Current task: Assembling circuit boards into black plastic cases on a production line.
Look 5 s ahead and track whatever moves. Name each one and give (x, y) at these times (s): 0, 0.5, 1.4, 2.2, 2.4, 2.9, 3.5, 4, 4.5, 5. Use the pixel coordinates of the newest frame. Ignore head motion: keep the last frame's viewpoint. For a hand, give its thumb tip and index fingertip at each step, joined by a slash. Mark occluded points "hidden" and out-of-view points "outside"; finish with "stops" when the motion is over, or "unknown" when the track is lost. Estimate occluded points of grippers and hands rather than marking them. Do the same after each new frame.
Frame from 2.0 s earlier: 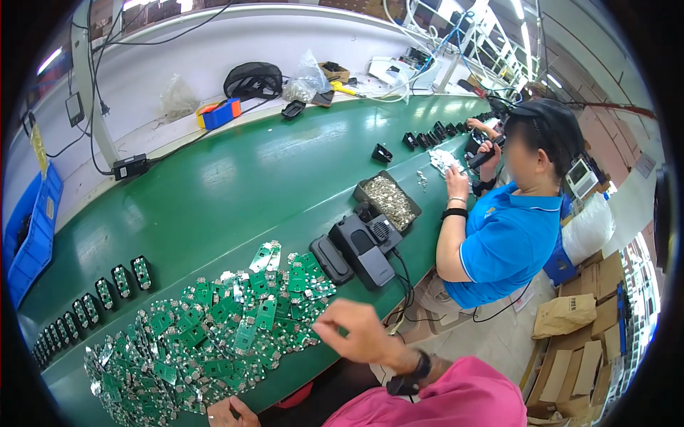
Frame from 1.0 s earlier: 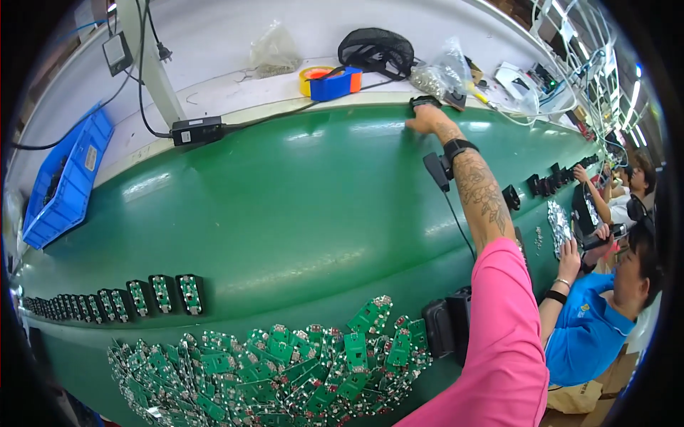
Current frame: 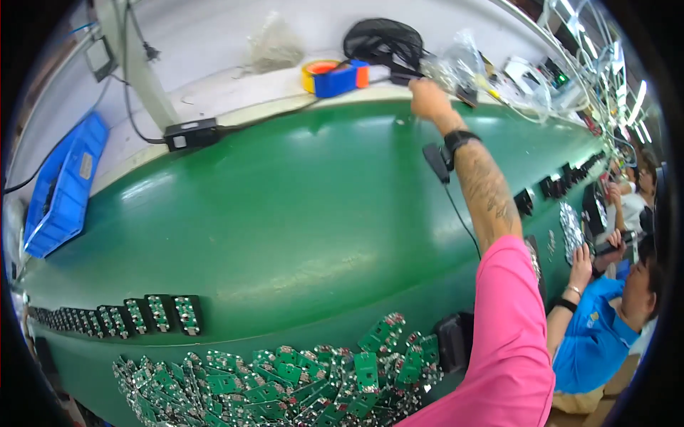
black plastic cover: (404, 78) (412, 94) (412, 94) (412, 94) (412, 94) (412, 94) hidden hidden hidden hidden
black plastic case: (524, 201) (532, 199) outside outside outside outside outside outside outside outside
green circuit board: (377, 334) (377, 334) (377, 334) outside outside outside outside outside outside outside
right hand: (421, 98)/(419, 91) (528, 202)/(531, 185) (369, 394)/(362, 377) outside/(366, 424) outside outside outside outside outside outside

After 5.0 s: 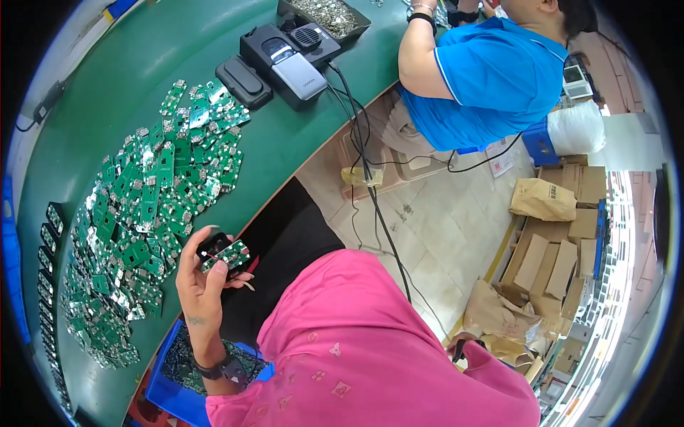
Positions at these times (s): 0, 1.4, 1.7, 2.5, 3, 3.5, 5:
black plastic case: (215, 251) (219, 277) (227, 268) (212, 264) (209, 265) (208, 263) (215, 265)
green circuit board: (227, 256) (218, 297) (228, 286) (219, 272) (224, 280) (223, 266) (219, 270)
left hand: (219, 264)/(208, 229) (232, 286)/(209, 261) (240, 279)/(217, 252) (224, 280)/(198, 254) (231, 286)/(206, 255) (229, 279)/(206, 254) (216, 281)/(183, 252)
right hand: (445, 345)/(443, 347) (226, 290)/(218, 282) (239, 280)/(232, 276) (236, 275)/(233, 273) (247, 278)/(248, 276) (236, 272)/(239, 267) (219, 271)/(237, 273)

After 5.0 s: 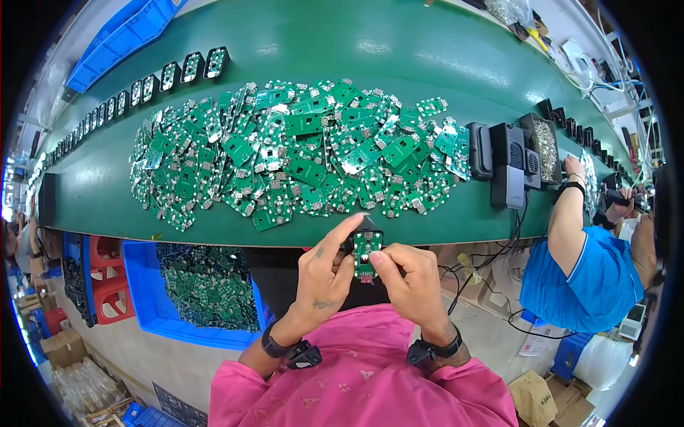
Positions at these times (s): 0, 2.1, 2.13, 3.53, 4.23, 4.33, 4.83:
black plastic case: (367, 248) (338, 231) (337, 230) (231, 61) (218, 62) stops
green circuit board: (368, 254) (338, 238) (338, 238) (231, 61) (218, 62) stops
black plastic case: (545, 108) (545, 108) (545, 108) (545, 108) (533, 104) (538, 108) (414, 148)
left hand: (347, 256)/(356, 215) (338, 231)/(333, 205) (338, 232)/(333, 206) (295, 215)/(266, 196) (279, 225)/(256, 210) (281, 222)/(258, 207) (394, 259)/(356, 200)
right hand: (373, 257)/(378, 269) (349, 231)/(349, 192) (349, 232)/(349, 194) (247, 58)/(256, 49) (536, 103)/(539, 95) (537, 111)/(539, 104) (416, 172)/(416, 139)

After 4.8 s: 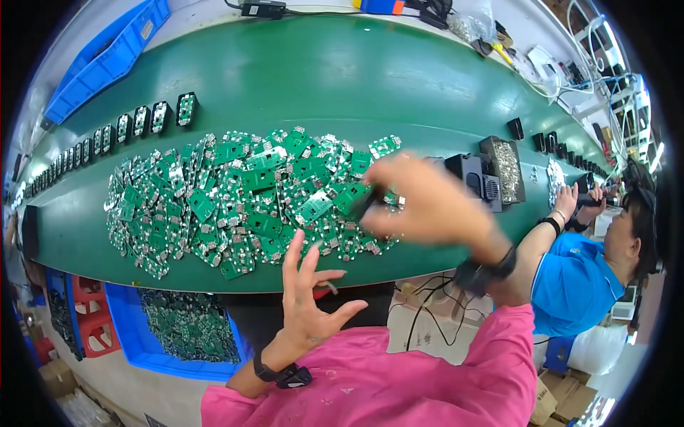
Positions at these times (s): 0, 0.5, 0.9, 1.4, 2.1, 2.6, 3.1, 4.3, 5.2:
black plastic case: (369, 205) (299, 285) (300, 293) (296, 284) (299, 285) (303, 277) (317, 288) (292, 276) (288, 280)
green circuit board: (385, 145) (396, 145) (419, 118) (323, 284) (324, 280) (318, 281) (321, 299) (319, 283) (315, 286)
left hand: (358, 301)/(318, 252) (319, 300)/(318, 278) (316, 291)/(323, 286) (315, 284)/(321, 276) (335, 303)/(308, 251) (328, 293)/(316, 251) (337, 303)/(333, 263) (311, 296)/(319, 264) (311, 298)/(312, 267)
right hand: (375, 221)/(376, 187) (395, 148)/(393, 121) (416, 121)/(421, 108) (336, 277)/(341, 258) (335, 272)/(340, 256) (331, 290)/(321, 281) (325, 306)/(314, 300) (330, 293)/(334, 292) (325, 292)/(327, 289)

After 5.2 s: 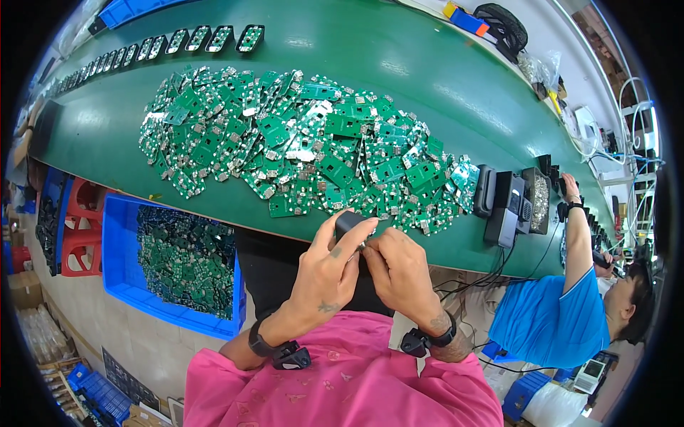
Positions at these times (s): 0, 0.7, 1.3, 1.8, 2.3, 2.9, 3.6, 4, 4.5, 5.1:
black plastic case: (352, 226) (358, 241) (366, 242) (358, 234) (352, 237) (371, 137) (353, 44) (334, 52) (321, 45) (321, 45)
green circuit board: (362, 244) (367, 246) (365, 261) (358, 241) (351, 244) (371, 137) (353, 44) (334, 52) (321, 45) (321, 45)
left hand: (354, 257)/(371, 223) (358, 263)/(363, 220) (360, 247)/(371, 215) (338, 247)/(349, 207) (344, 236)/(347, 212) (310, 208)/(289, 176) (300, 215)/(290, 197) (303, 221)/(292, 201) (297, 220)/(288, 201) (287, 216)/(275, 200)
right hand: (369, 254)/(372, 251) (374, 246)/(379, 246) (365, 264)/(376, 275) (357, 246)/(369, 261) (353, 237)/(361, 204) (366, 148)/(362, 125) (358, 47)/(358, 45) (338, 56)/(343, 49) (335, 77)/(347, 38) (316, 70)/(334, 39)

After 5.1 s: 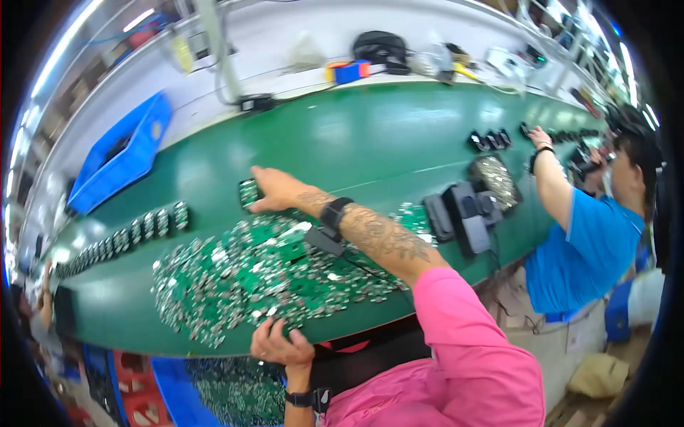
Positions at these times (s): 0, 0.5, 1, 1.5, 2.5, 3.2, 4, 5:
black plastic case: (477, 142) (477, 142) (409, 166) (337, 323) (326, 320) (340, 315) (349, 313) (354, 311)
green circuit board: hidden hidden hidden (409, 220) (350, 324) (351, 324) (349, 323) (361, 323)
left hand: (293, 330)/(279, 322) (293, 335)/(279, 327) (322, 334)/(307, 329) (351, 331)/(342, 315) (347, 327)/(348, 319) (356, 333)/(327, 300) (356, 326)/(345, 299) (357, 332)/(358, 306)
right hand: (259, 206)/(259, 171) (462, 134)/(462, 123) (408, 168)/(419, 160) (411, 244)/(403, 221) (366, 323)/(367, 334) (367, 322)/(376, 331) (362, 322)/(356, 320) (371, 328)/(375, 329)

